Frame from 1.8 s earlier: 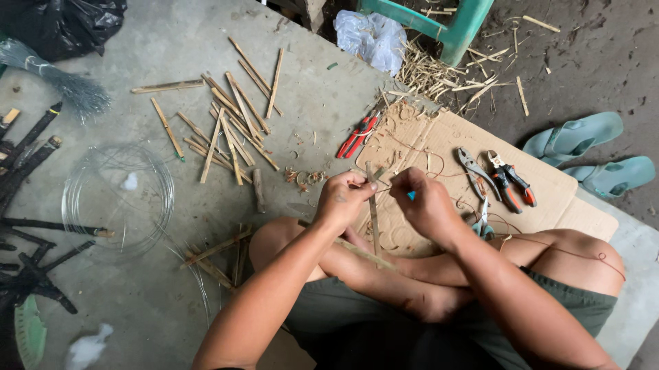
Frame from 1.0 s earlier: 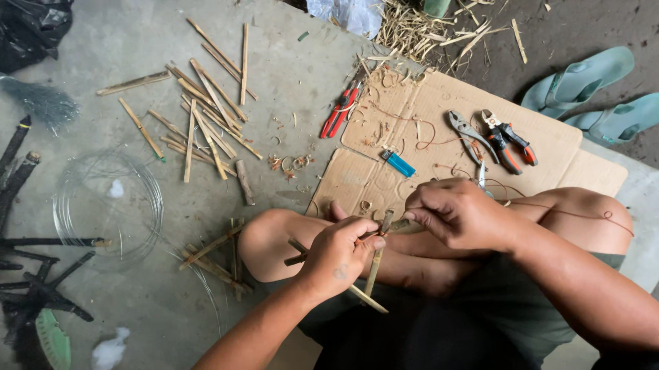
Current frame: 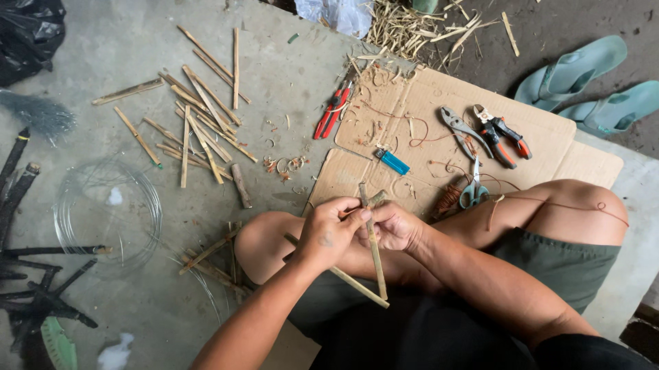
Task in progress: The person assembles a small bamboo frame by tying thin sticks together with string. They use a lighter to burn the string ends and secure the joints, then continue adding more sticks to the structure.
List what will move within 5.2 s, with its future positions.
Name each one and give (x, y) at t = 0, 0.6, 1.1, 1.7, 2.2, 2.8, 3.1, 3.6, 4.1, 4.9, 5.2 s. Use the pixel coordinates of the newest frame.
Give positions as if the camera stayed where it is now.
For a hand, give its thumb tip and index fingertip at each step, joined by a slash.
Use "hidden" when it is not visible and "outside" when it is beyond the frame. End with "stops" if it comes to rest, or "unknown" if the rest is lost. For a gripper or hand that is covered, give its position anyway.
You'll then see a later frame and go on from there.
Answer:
triangular bamboo stick frame: (358, 249) (356, 227) (351, 221) (360, 232) (361, 250) (371, 259) (367, 259) (366, 259) (359, 261) (295, 289) (297, 291)
short piece of brown string: (368, 211) (360, 185) (356, 181) (366, 191) (379, 206) (387, 218) (376, 220) (370, 223) (359, 228) (269, 255) (277, 257)
left hand: (368, 211)/(367, 207) (362, 184)/(358, 185) (357, 174)/(354, 176) (365, 185)/(361, 184) (367, 218)/(373, 206) (380, 226)/(383, 212) (376, 225)/(373, 210) (366, 225)/(364, 218) (354, 233)/(350, 232) (265, 248)/(261, 254) (274, 259)/(272, 257)
right hand: (361, 211)/(360, 217) (364, 222)/(371, 210) (352, 208)/(358, 194) (381, 196)/(382, 190) (405, 186)/(405, 180) (389, 203)/(386, 205) (381, 216)/(378, 220) (376, 230)/(378, 226) (367, 235)/(368, 228) (277, 256)/(271, 252) (289, 258)/(283, 255)

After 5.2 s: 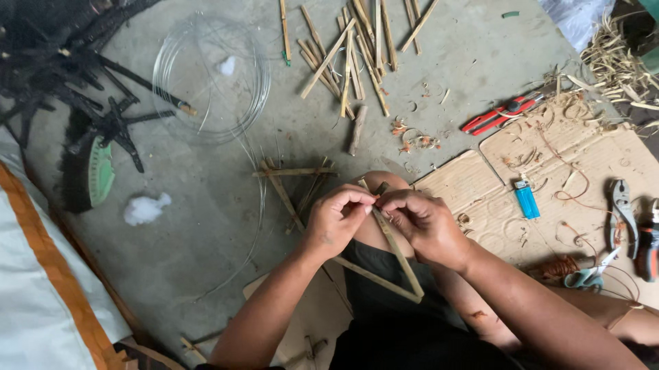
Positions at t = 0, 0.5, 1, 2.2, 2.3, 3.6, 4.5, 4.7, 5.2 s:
triangular bamboo stick frame: (375, 247) (374, 244) (375, 243) (372, 244) (371, 241) (382, 241) stops
short piece of brown string: (374, 205) (375, 203) (376, 200) (376, 200) (374, 198) (381, 197) stops
left hand: (368, 205)/(368, 202) (373, 204)/(368, 196) (372, 205)/(368, 189) (376, 207)/(371, 197) (375, 205)/(371, 197) (374, 204)/(368, 206) (374, 197)/(369, 195) (374, 196)/(369, 194) (381, 204)/(377, 205)
right hand: (386, 214)/(384, 207) (388, 214)/(380, 207) (386, 205)/(386, 200) (386, 202)/(384, 201) (384, 201)/(381, 199) (394, 193)/(397, 188) (388, 206)/(395, 182) (389, 198)/(391, 186) (391, 190)/(392, 190)

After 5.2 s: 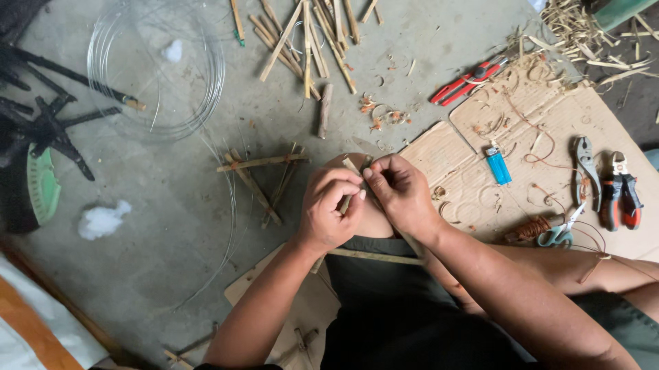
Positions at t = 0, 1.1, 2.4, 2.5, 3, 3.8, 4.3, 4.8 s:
left hand: (361, 191)/(356, 193) (356, 180)/(348, 171) (356, 179)/(340, 158) (356, 179)/(340, 158) (355, 179)/(348, 151) (355, 182)/(340, 154) (355, 183)/(350, 175) (356, 179)/(352, 154)
right hand: (369, 173)/(370, 173) (372, 186)/(372, 179) (377, 209)/(370, 198) (379, 209)/(371, 195) (365, 181)/(365, 176) (364, 181)/(360, 175) (370, 192)/(364, 174) (367, 177)/(360, 175)

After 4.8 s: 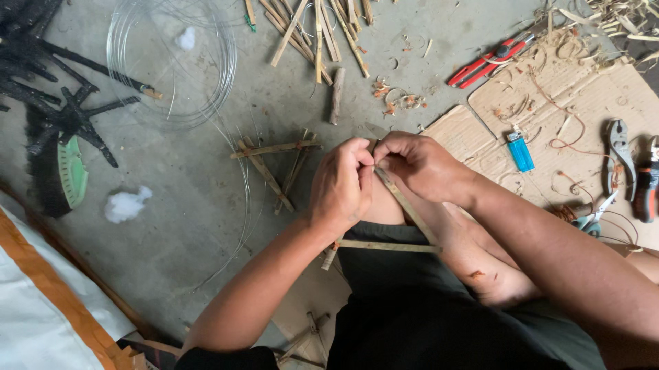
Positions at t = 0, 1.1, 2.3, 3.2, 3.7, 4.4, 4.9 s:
short piece of brown string: (375, 164) (368, 165) (369, 170) (367, 169) (367, 172) (372, 178) (364, 177)
left hand: (368, 166)/(363, 141) (363, 175)/(361, 167) (359, 182)/(361, 174) (360, 181)/(357, 180) (371, 187)/(359, 172) (367, 189)/(364, 181) (361, 184)/(356, 183)
right hand: (380, 165)/(373, 162) (375, 166)/(375, 170) (377, 163)/(376, 169) (385, 162)/(375, 151) (380, 169)/(379, 165) (380, 181)/(375, 172) (373, 171)/(380, 172)

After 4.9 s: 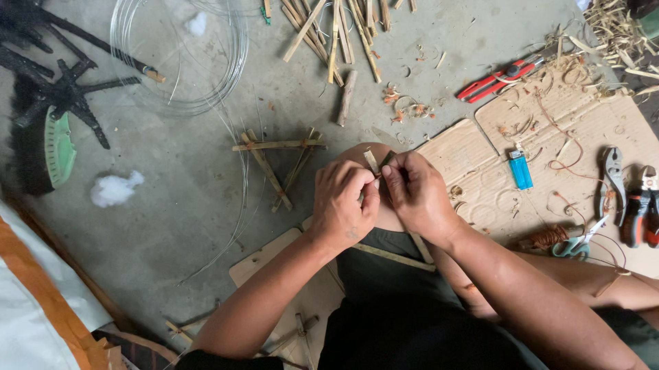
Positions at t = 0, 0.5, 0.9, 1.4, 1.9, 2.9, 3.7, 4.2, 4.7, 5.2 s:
left hand: (374, 182)/(369, 181) (371, 180)/(369, 178) (375, 180)/(368, 181) (376, 176)/(369, 177) (374, 171)/(363, 153) (365, 173)/(367, 145) (372, 180)/(359, 130) (370, 176)/(347, 134) (373, 175)/(361, 152) (372, 169)/(365, 147)
right hand: (386, 170)/(393, 172) (385, 164)/(392, 165) (390, 171)/(392, 167) (383, 174)/(387, 167) (386, 186)/(384, 177) (393, 194)/(383, 180) (383, 176)/(389, 165) (380, 178)/(379, 169) (381, 175)/(382, 165) (386, 167)/(382, 160)

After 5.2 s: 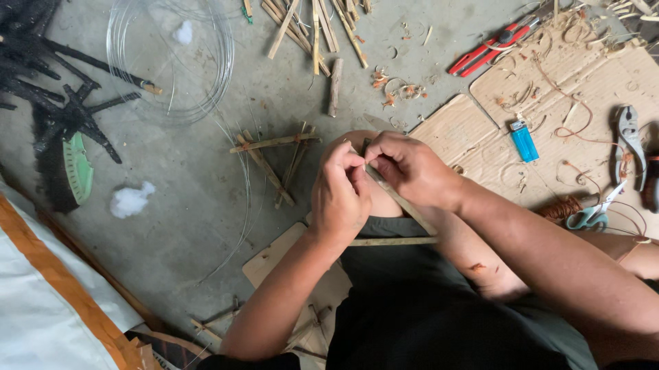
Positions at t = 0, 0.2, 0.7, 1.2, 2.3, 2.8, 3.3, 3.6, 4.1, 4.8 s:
left hand: (360, 166)/(349, 146) (359, 165)/(356, 149) (355, 162)/(340, 129) (357, 156)/(354, 136) (360, 171)/(365, 161) stops
right hand: (375, 163)/(370, 156) (372, 161)/(365, 158) (374, 161)/(369, 156) (369, 162)/(368, 157) (375, 162)/(374, 162) (377, 155)/(376, 160) (382, 155)/(383, 153) (381, 155)/(382, 154) (381, 159)/(377, 149) (378, 160)/(382, 158)

